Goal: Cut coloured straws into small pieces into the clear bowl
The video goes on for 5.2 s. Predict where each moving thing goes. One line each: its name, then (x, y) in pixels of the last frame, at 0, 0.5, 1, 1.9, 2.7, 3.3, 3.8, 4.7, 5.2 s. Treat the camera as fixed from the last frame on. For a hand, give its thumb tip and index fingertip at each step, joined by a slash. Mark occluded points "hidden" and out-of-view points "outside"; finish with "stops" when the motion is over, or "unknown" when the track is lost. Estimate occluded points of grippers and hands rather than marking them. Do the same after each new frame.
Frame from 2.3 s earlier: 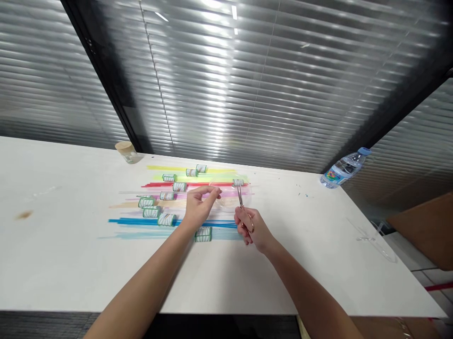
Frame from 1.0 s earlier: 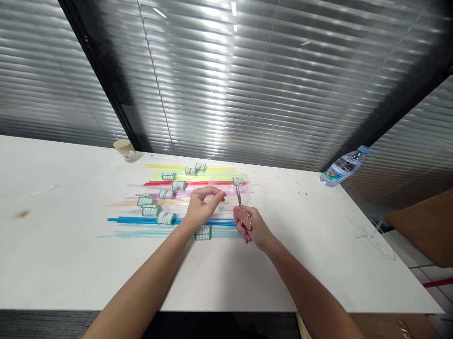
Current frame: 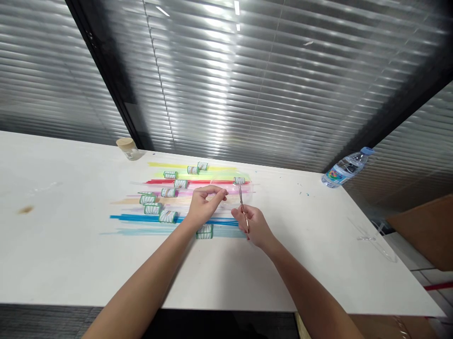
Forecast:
right hand: (230, 209)/(243, 222) (233, 206)/(240, 222) (230, 208)/(241, 223) (235, 208)/(237, 223) (241, 206)/(237, 223) (241, 209)/(237, 224) (243, 211)/(235, 226) (231, 210)/(236, 222) (231, 210)/(238, 223)

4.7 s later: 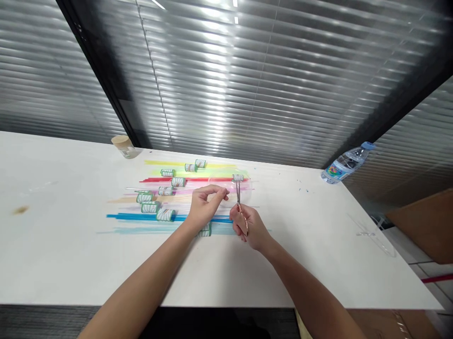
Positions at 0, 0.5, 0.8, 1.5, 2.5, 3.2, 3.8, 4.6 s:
left hand: (226, 189)/(227, 198) (227, 190)/(228, 199) (227, 189)/(227, 199) (228, 189)/(229, 201) (222, 186)/(223, 188) (199, 174)/(211, 183) stops

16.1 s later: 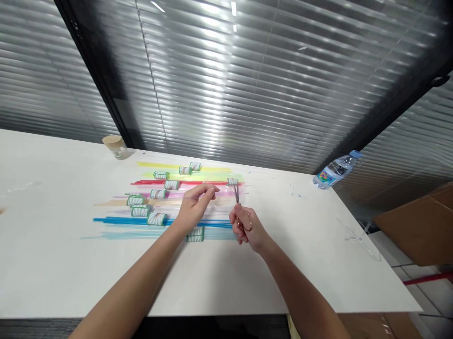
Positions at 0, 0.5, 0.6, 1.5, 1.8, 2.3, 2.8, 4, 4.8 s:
left hand: (215, 189)/(216, 196) (218, 192)/(217, 196) (219, 193)/(217, 196) (218, 194)/(218, 196) (216, 191)/(216, 194) (221, 196)/(221, 201) stops
right hand: (234, 203)/(233, 222) (252, 194)/(240, 220) (251, 194)/(240, 220) (250, 194)/(240, 221) (238, 203)/(233, 225) (225, 211)/(234, 225) (225, 211)/(234, 224) (245, 197)/(238, 222) (249, 194)/(243, 222)

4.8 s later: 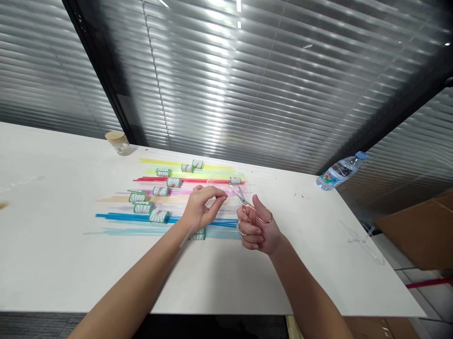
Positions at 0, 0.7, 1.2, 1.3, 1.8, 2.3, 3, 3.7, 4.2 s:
metal scissors with rose-gold handles: (246, 202) (237, 208) (237, 208) (237, 208) (237, 208) (249, 200) (258, 198) (255, 199) (237, 208)
translucent white straw: (205, 195) (206, 195) (207, 196) (207, 196) (207, 194) (217, 207) (219, 197) (213, 193) (203, 183)
left hand: (224, 196)/(225, 200) (226, 196)/(226, 201) (226, 197)/(227, 202) (227, 196)/(227, 201) (226, 193)/(224, 194) (233, 209)/(229, 209) (223, 195)/(218, 194) (216, 189)/(214, 192) (210, 181)/(206, 183)
right hand: (253, 193)/(246, 221) (230, 210)/(235, 226) (226, 212)/(237, 225) (226, 212)/(237, 225) (226, 210)/(235, 224) (236, 202)/(241, 214) (240, 202)/(245, 211) (237, 203)/(244, 213) (226, 214)/(234, 225)

